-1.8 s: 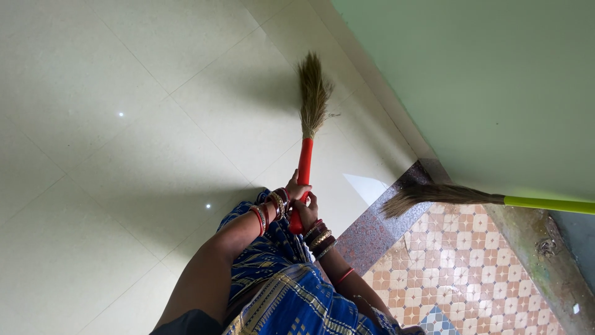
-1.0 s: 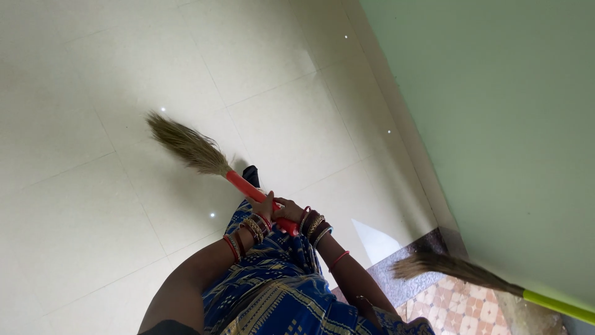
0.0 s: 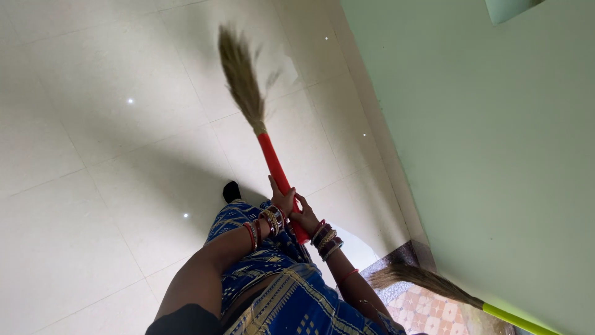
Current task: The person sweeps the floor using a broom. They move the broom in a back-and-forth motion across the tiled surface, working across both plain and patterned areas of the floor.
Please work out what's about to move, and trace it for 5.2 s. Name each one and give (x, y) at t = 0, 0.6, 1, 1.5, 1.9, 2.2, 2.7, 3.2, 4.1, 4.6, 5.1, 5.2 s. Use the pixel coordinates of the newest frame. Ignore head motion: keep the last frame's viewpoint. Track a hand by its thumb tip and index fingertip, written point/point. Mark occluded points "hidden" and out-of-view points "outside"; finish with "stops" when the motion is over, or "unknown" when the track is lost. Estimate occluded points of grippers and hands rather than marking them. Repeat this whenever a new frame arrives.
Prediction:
red-handled grass broom: (262, 134) (209, 133) (251, 106) (190, 82) (161, 92) (178, 57) (221, 10) (148, 10) outside outside outside outside
left hand: (293, 190)/(267, 178) (255, 160)/(231, 159) (277, 145)/(258, 135) (244, 125)/(217, 121) (209, 101)/(190, 113) (226, 79)/(203, 84) (249, 49)/(230, 44) (208, 37)/(183, 51) (255, 16)/(235, 16) outside outside outside
right hand: (290, 216)/(294, 193) (256, 178)/(257, 164) (265, 158)/(270, 153) (242, 147)/(244, 129) (215, 120)/(214, 113) (225, 91)/(228, 87) (233, 57)/(242, 57) (213, 48)/(213, 44) (243, 23)/(253, 25) outside outside outside

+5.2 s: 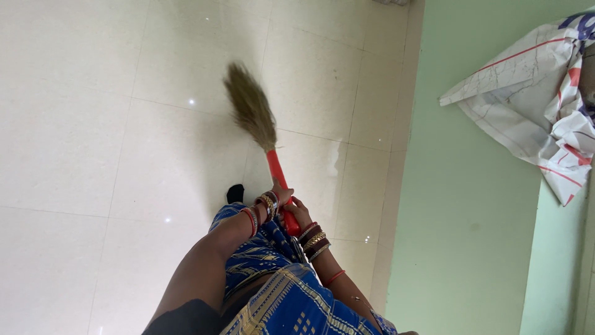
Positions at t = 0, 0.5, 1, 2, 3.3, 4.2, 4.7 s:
red-handled grass broom: (271, 151) (313, 135) (227, 113) (316, 70) (312, 59) outside outside
left hand: (292, 190)/(271, 176) (313, 180)/(299, 162) (266, 153)/(244, 151) (318, 110)/(304, 98) (323, 99)/(304, 87) (282, 35)/(257, 34) (299, 27)/(282, 24)
right hand: (286, 205)/(289, 196) (296, 192)/(307, 184) (268, 173)/(268, 159) (303, 114)/(312, 114) (313, 102)/(315, 102) (286, 37)/(288, 34) (292, 28)/(292, 32)

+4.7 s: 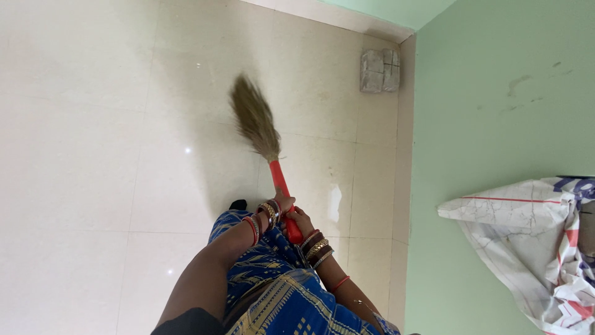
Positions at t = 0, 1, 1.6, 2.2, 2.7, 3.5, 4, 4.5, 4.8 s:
red-handled grass broom: (273, 161) (238, 133) (279, 133) (242, 98) (219, 91) (290, 57) (212, 55) (271, 42) (312, 62)
left hand: (295, 198)/(277, 186) (272, 165)/(249, 162) (290, 168)/(277, 157) (271, 131)/(257, 127) (257, 114)/(233, 115) (296, 108)/(279, 97) (251, 84)/(225, 89) (284, 81)/(264, 68) (309, 99)/(300, 88)
right hand: (288, 213)/(288, 206) (271, 192)/(272, 172) (274, 182)/(278, 174) (268, 160)/(273, 141) (255, 124)/(252, 118) (282, 113)/(292, 106) (253, 98)/(251, 90) (273, 87)/(276, 84) (297, 96)/(298, 96)

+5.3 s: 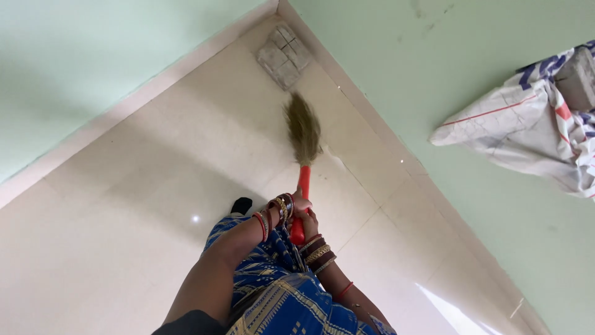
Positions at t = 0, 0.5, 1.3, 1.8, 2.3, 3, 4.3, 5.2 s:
red-handled grass broom: (305, 167) (303, 147) (335, 201) (327, 154) (325, 149) (390, 226) (397, 264) (414, 244)
left hand: (310, 207)/(298, 185) (301, 200)/(286, 175) (318, 238)/(314, 215) (311, 207)/(302, 182) (322, 189)/(310, 166) (366, 255)/(364, 230) (368, 291)/(369, 264) (398, 281)/(386, 253)
right hand: (296, 212)/(300, 204) (281, 213)/(295, 201) (303, 237)/(311, 235) (295, 219)/(310, 209) (311, 195)/(314, 188) (355, 249)/(360, 251) (370, 290)/(369, 289) (406, 295)/(401, 285)

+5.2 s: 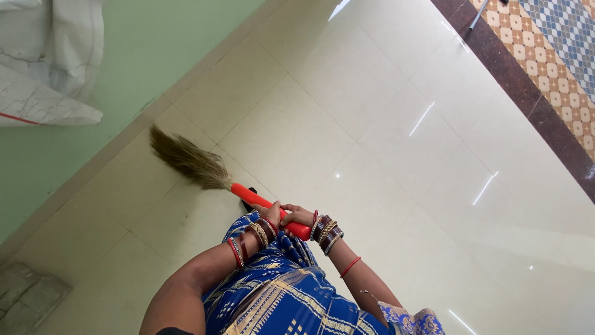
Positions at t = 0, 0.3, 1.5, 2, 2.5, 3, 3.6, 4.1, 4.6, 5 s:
red-handled grass broom: (232, 187) (271, 158) (281, 130) (350, 113) (336, 91) (327, 121) (386, 94) (326, 96) (345, 70) (385, 55)
left hand: (276, 202)/(250, 206) (303, 190)/(278, 184) (317, 153)/(290, 155) (367, 147)/(343, 137) (365, 134)/(337, 128) (359, 146)/(333, 145) (394, 136)/(373, 124) (361, 120)/(332, 125) (371, 102)/(345, 97) (397, 89)/(375, 77)
right hand: (283, 223)/(278, 209) (302, 204)/(301, 193) (326, 163)/(320, 155) (364, 157)/(365, 150) (371, 151)/(367, 137) (369, 154)/(362, 149) (390, 150)/(393, 141) (375, 131)/(365, 123) (377, 106)/(372, 103) (389, 90)/(389, 92)

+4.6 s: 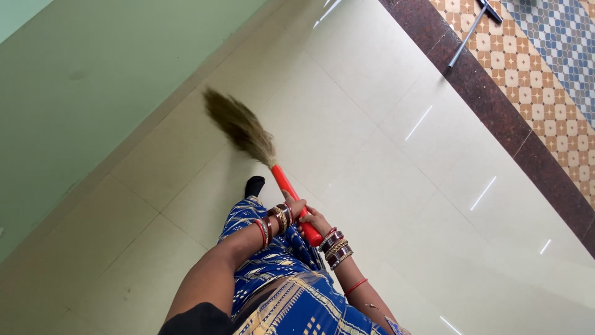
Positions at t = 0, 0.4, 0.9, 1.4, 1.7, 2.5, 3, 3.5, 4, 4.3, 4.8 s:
red-handled grass broom: (274, 167) (322, 146) (291, 117) (287, 120) (314, 118) (306, 61) (338, 56) (370, 70) (377, 42) (359, 47) (379, 61)
left hand: (304, 202)/(279, 189) (332, 188)/(313, 167) (322, 169)/(293, 156) (310, 164)/(287, 149) (325, 161)/(306, 142) (333, 103)/(305, 94) (346, 100)/(324, 86) (365, 112)/(348, 97) (368, 92)/(354, 73) (347, 84)/(338, 70) (341, 83)/(345, 69)
right hand: (302, 220)/(303, 206) (318, 199)/(324, 192) (316, 192)/(318, 178) (306, 171)/(305, 164) (315, 164)/(318, 160) (332, 107)/(328, 105) (347, 92)/(345, 92) (362, 102)/(364, 104) (365, 86)/(367, 89) (345, 69)/(345, 77) (328, 65)/(335, 82)

